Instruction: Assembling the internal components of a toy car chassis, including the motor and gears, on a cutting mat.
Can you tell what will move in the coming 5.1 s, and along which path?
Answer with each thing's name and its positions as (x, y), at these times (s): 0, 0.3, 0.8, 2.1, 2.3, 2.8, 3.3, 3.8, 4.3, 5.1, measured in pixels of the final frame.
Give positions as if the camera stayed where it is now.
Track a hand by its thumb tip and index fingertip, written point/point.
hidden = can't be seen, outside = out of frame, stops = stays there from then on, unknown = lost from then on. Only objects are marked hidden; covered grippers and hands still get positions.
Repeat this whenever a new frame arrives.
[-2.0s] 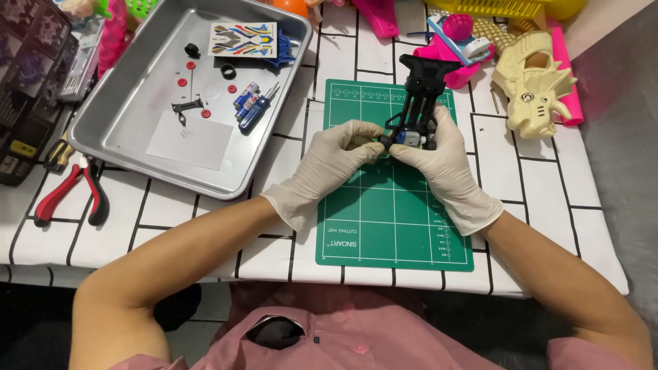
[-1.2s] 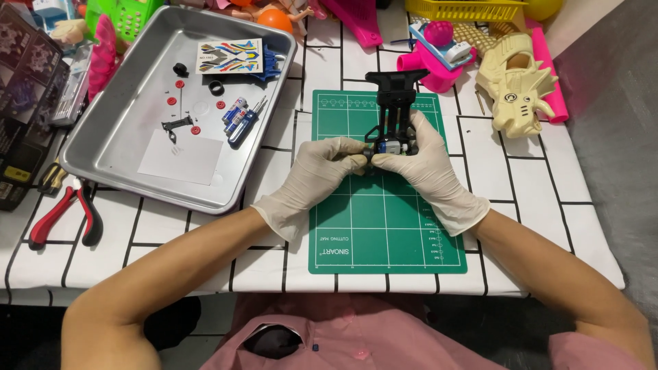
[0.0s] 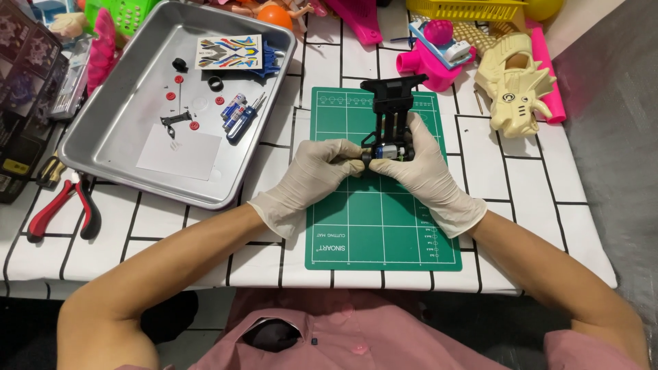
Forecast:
left hand: (365, 168)/(368, 155) (365, 168)/(369, 156) (370, 162)/(367, 147) (369, 159)/(363, 134) (369, 160)/(366, 141) (366, 165)/(365, 148) (373, 160)/(366, 135) (370, 165)/(365, 144) (372, 159)/(364, 139) (373, 156)/(363, 136)

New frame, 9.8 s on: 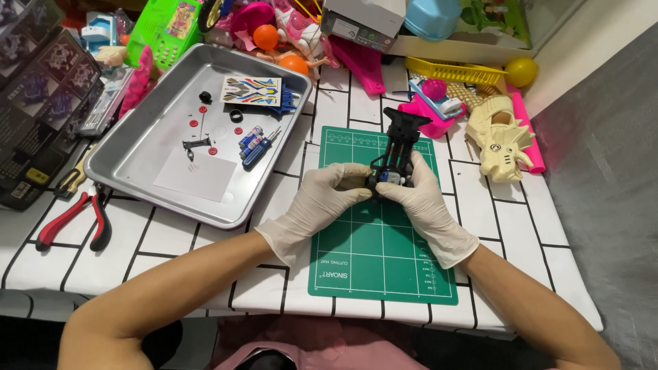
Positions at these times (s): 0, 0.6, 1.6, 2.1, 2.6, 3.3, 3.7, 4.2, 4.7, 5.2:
black toy car chassis: (398, 151) (394, 156) (393, 157) (396, 155) (389, 165) (393, 170) (389, 175) (387, 180) stops
thin metal axle: (202, 124) (202, 124) (202, 124) (202, 124) hidden hidden hidden hidden hidden (389, 179)
black toy wheel with hub: (206, 98) (206, 98) (206, 98) (206, 98) (206, 98) (206, 98) (206, 98) (206, 98) (212, 97) (395, 181)
left hand: (375, 195)/(371, 171) (373, 198)/(369, 178) (373, 197)/(367, 179) (370, 196)/(365, 177) (238, 104)/(231, 110) (182, 125)/(182, 116) (197, 122)/(185, 117) (185, 88)/(204, 83) (205, 93)/(211, 92) (379, 185)/(388, 172)
right hand: (367, 187)/(384, 153) (366, 194)/(385, 157) (365, 196)/(384, 158) (366, 193)/(384, 158) (372, 198)/(381, 164) (378, 197)/(386, 178) (381, 196)/(396, 176) (383, 197)/(398, 170) (389, 189)/(404, 162) (383, 204)/(397, 176)

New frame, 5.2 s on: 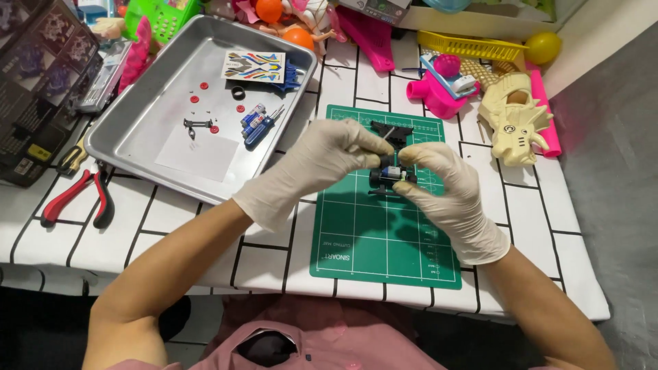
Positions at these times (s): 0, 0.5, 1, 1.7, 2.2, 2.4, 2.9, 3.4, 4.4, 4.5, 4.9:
thin metal axle: (395, 157) (386, 174) (384, 171) (381, 172) (379, 173) (380, 173) (379, 175) (380, 178) (382, 180) (382, 178) hidden
black toy wheel with hub: (401, 159) (400, 178) (401, 168) (396, 172) (394, 172) (394, 173) (394, 175) (393, 178) (392, 175) stops
left hand: (383, 163)/(394, 149) (381, 181)/(389, 167) (370, 168)/(378, 163) (369, 169)/(374, 165) (369, 169)/(375, 167) (369, 168)/(375, 166) (366, 170)/(373, 168) (361, 173)/(374, 168) (379, 184)/(381, 183) (381, 187)/(379, 183) (390, 181)/(388, 153)
right hand: (387, 183)/(403, 154) (386, 184)/(399, 167) (392, 180)/(401, 159) (391, 179)/(397, 160) (393, 177)/(396, 159) (393, 178)/(396, 159) (393, 180)/(397, 165) (383, 186)/(390, 174) (381, 187)/(389, 161) stops

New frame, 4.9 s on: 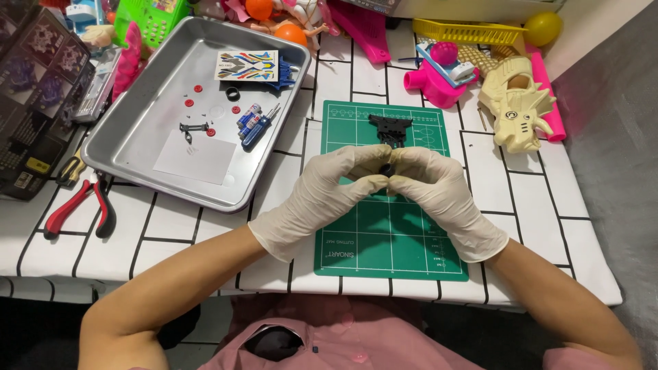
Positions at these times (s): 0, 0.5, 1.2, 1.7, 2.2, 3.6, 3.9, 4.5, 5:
black toy wheel with hub: (388, 171) (380, 166) (385, 179) (385, 181) (385, 184) hidden hidden (387, 184) (386, 175)
left hand: (390, 178)/(387, 148) (377, 165)/(382, 146) (378, 183)/(390, 173) (388, 176)/(401, 179) (382, 187)/(386, 172) (379, 186)/(390, 186) (380, 187)/(389, 180) (386, 190)/(386, 177) (386, 179)/(386, 164)
right hand: (385, 183)/(389, 159) (391, 171)/(391, 163) (391, 181)/(382, 182) (399, 194)/(389, 203) (393, 192)/(386, 186) (387, 188)/(385, 199) (391, 185)/(384, 199) (393, 189)/(387, 202) (390, 180)/(390, 179)

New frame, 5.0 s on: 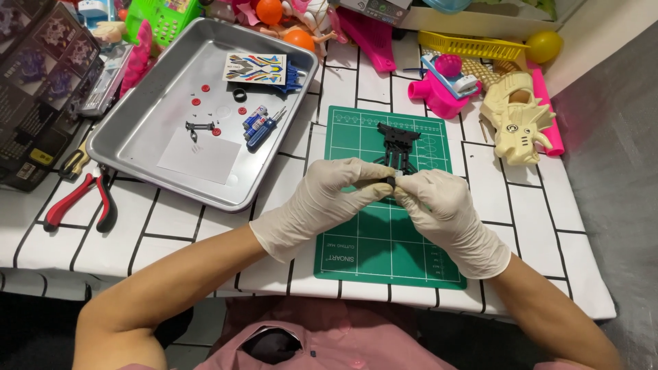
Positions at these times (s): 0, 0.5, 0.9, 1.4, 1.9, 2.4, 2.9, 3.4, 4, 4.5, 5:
black toy wheel with hub: (390, 182) (391, 187) (392, 191) (387, 191) (387, 183) (394, 197) (387, 185) (389, 191) (389, 190) (388, 185) (386, 190)
left hand: (390, 186)/(391, 171) (385, 185)/(389, 183) (388, 188)/(392, 175) (386, 194)/(383, 185) (388, 185)/(391, 172) (386, 194)/(392, 181) (392, 188)/(391, 171) (387, 192)/(393, 168) (386, 194)/(390, 173) stops
right hand: (393, 187)/(393, 186) (399, 184)/(391, 185) (396, 193)/(399, 205) (394, 193)/(401, 198) (396, 194)/(394, 184) (392, 203)/(390, 210) (392, 190)/(395, 178) (394, 194)/(394, 195) (397, 187)/(396, 185) (397, 181)/(396, 174) (397, 196)/(392, 190)

